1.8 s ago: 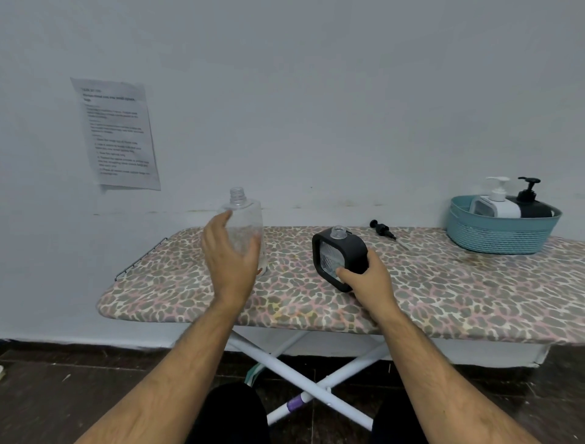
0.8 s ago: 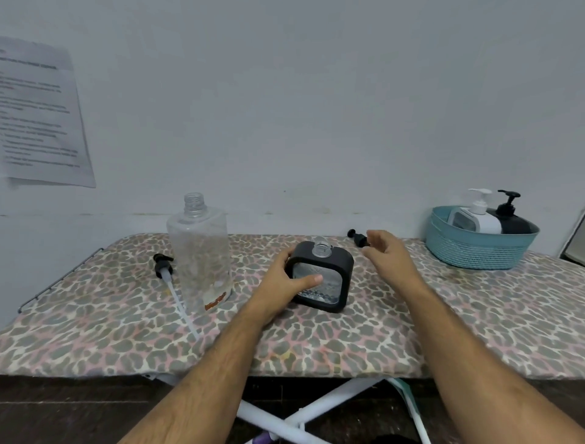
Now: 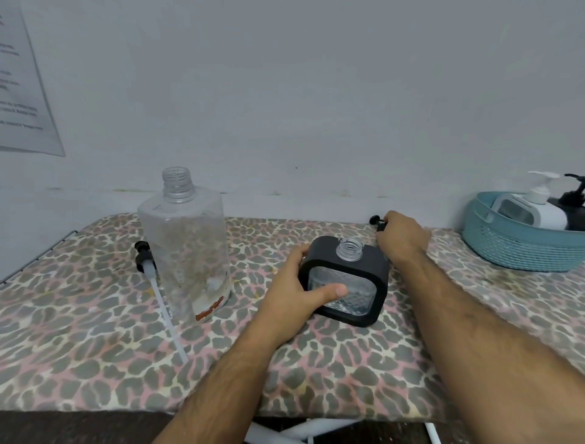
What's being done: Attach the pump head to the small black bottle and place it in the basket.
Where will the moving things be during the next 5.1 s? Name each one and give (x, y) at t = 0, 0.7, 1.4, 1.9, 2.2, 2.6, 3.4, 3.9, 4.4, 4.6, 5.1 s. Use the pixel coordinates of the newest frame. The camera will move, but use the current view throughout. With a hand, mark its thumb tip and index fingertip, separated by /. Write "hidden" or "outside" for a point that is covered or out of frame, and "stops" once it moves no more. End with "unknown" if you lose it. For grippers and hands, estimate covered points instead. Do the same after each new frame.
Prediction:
black pump head with short tube: (380, 223) (376, 146) (363, 209) (351, 235) stops
right hand: (388, 230)/(384, 226) (369, 151)/(386, 135) (354, 218)/(371, 200) (344, 247)/(351, 224) (343, 253)/(354, 230) (353, 246)/(365, 211) (354, 242)/(380, 190) (347, 243)/(375, 195) (353, 240)/(373, 193) (346, 240)/(373, 194) (352, 244)/(369, 198)

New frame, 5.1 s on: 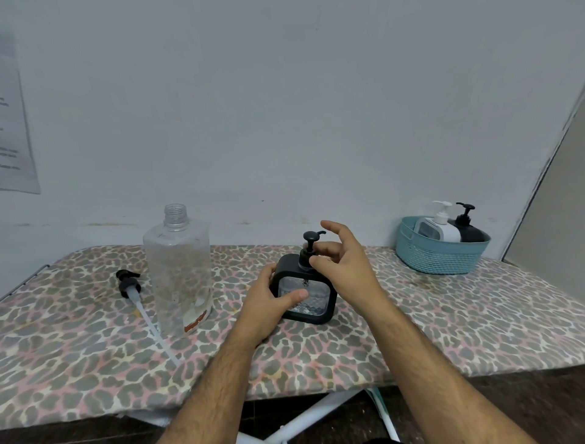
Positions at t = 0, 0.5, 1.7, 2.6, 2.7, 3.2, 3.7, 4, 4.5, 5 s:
small black square bottle: (304, 289) (304, 290) (304, 290) (302, 291) (303, 291) (303, 291) (311, 291) (330, 288) (406, 252) (442, 204)
black pump head with short tube: (308, 253) (308, 253) (307, 253) (308, 253) (308, 254) (310, 254) (315, 255) (334, 253) (416, 217) (456, 175)
left hand: (307, 292)/(289, 266) (308, 292)/(288, 266) (307, 292)/(289, 268) (307, 293)/(290, 270) (308, 293)/(291, 271) (309, 293)/(290, 269) (308, 292)/(294, 263) (321, 289)/(310, 257) (384, 265)/(372, 238) (410, 268)/(388, 239)
right hand: (310, 258)/(320, 223) (307, 259)/(322, 221) (304, 260)/(308, 228) (296, 258)/(313, 233) (297, 257)/(316, 235) (301, 256)/(319, 226) (320, 293)/(322, 257) (334, 299)/(336, 263) (400, 259)/(410, 240) (436, 208)/(454, 198)

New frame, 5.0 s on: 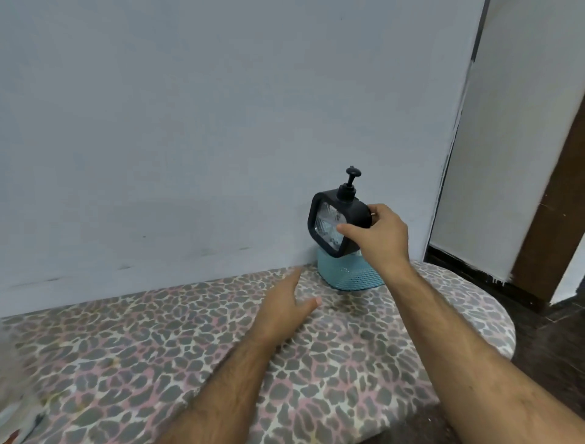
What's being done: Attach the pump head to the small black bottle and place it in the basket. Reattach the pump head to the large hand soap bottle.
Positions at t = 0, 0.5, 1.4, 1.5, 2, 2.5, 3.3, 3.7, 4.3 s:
small black square bottle: (337, 222) (342, 225) (338, 239) (338, 240) (338, 244) (339, 245) (339, 252) stops
black pump head with short tube: (347, 188) (345, 195) (340, 222) (340, 223) (341, 229) (342, 230) (339, 236) stops
large clear soap bottle: (11, 394) (11, 394) (11, 394) (11, 394) (11, 394) (11, 394) (11, 394) (11, 394) outside
left hand: (322, 296)/(299, 262) (339, 275)/(325, 238) (341, 281)/(331, 244) (340, 282)/(331, 243) (340, 284)/(329, 245) (342, 286)/(330, 248) (187, 396)/(171, 332) outside outside
right hand: (339, 224)/(358, 210) (341, 223)/(358, 216) (336, 245)/(353, 247) (336, 245)/(353, 246) (356, 249)/(350, 245) (354, 248)/(351, 243) (214, 336)/(218, 327) (92, 395)/(104, 382) (57, 408)/(66, 401)

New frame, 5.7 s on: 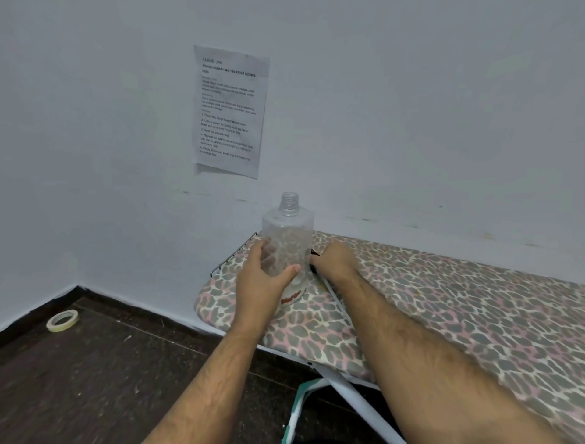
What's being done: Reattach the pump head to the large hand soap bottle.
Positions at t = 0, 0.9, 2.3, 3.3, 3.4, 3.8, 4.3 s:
large clear soap bottle: (288, 249) (393, 267) (413, 280) (410, 278) (410, 278) (410, 278) (422, 281)
black pump head with long tube: (315, 263) (466, 184) (556, 95) (434, 210) stops
left hand: (301, 264)/(269, 235) (413, 285)/(376, 246) (434, 302)/(397, 260) (429, 300)/(390, 259) (429, 299)/(389, 259) (429, 299)/(390, 257) (437, 241)/(400, 217)
right hand: (307, 255)/(319, 268) (455, 183)/(457, 180) (541, 102)/(552, 79) (426, 208)/(426, 202) (426, 211)/(423, 205) (427, 203)/(430, 199) (428, 215)/(433, 203)

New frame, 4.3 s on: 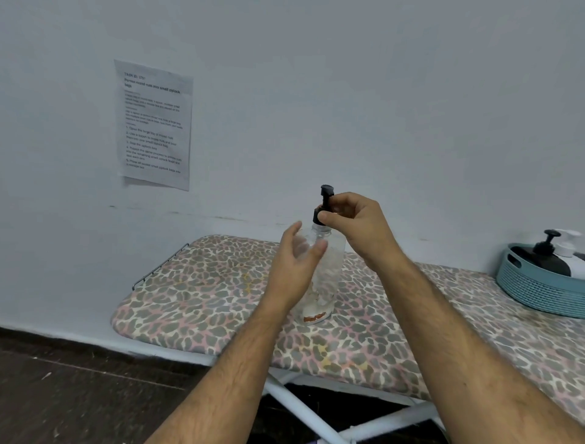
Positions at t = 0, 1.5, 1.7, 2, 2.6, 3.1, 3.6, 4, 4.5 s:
left hand: (323, 236)/(303, 219) (302, 230)/(315, 225) (303, 230)/(316, 224) (303, 231)/(315, 225) (303, 230)/(316, 223) (304, 230)/(317, 223) (304, 231)/(316, 223) (303, 232)/(315, 225) (316, 232)/(302, 218)
right hand: (319, 216)/(322, 205) (324, 213)/(327, 184) (320, 215)/(330, 184) (318, 216)/(331, 184) (325, 214)/(331, 180) (318, 217)/(329, 186) (313, 217)/(337, 178) (317, 218)/(341, 174) (318, 218)/(330, 185)

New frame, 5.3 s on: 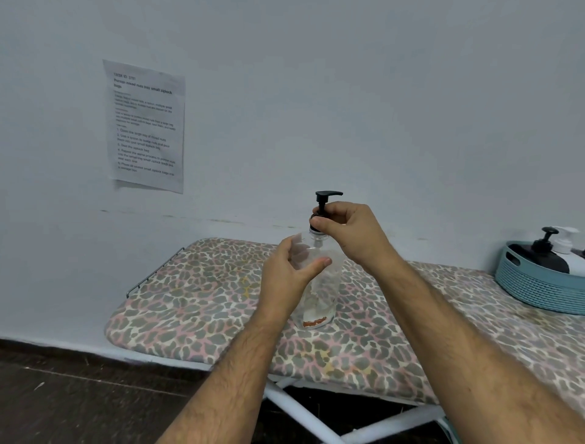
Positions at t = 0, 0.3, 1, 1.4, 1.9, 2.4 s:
large clear soap bottle: (317, 276) (317, 277) (313, 276) (315, 277) (397, 253) (455, 239)
black pump head with long tube: (320, 219) (320, 219) (312, 217) (319, 217) (405, 199) (465, 193)
left hand: (330, 257)/(301, 233) (330, 256)/(302, 234) (322, 268)/(290, 237) (310, 290)/(293, 261) (387, 265)/(371, 245) (443, 246)/(434, 229)
right hand: (314, 222)/(313, 216) (310, 216)/(311, 218) (333, 220)/(328, 219) (328, 282)/(331, 254) (409, 260)/(415, 238) (465, 244)/(473, 227)

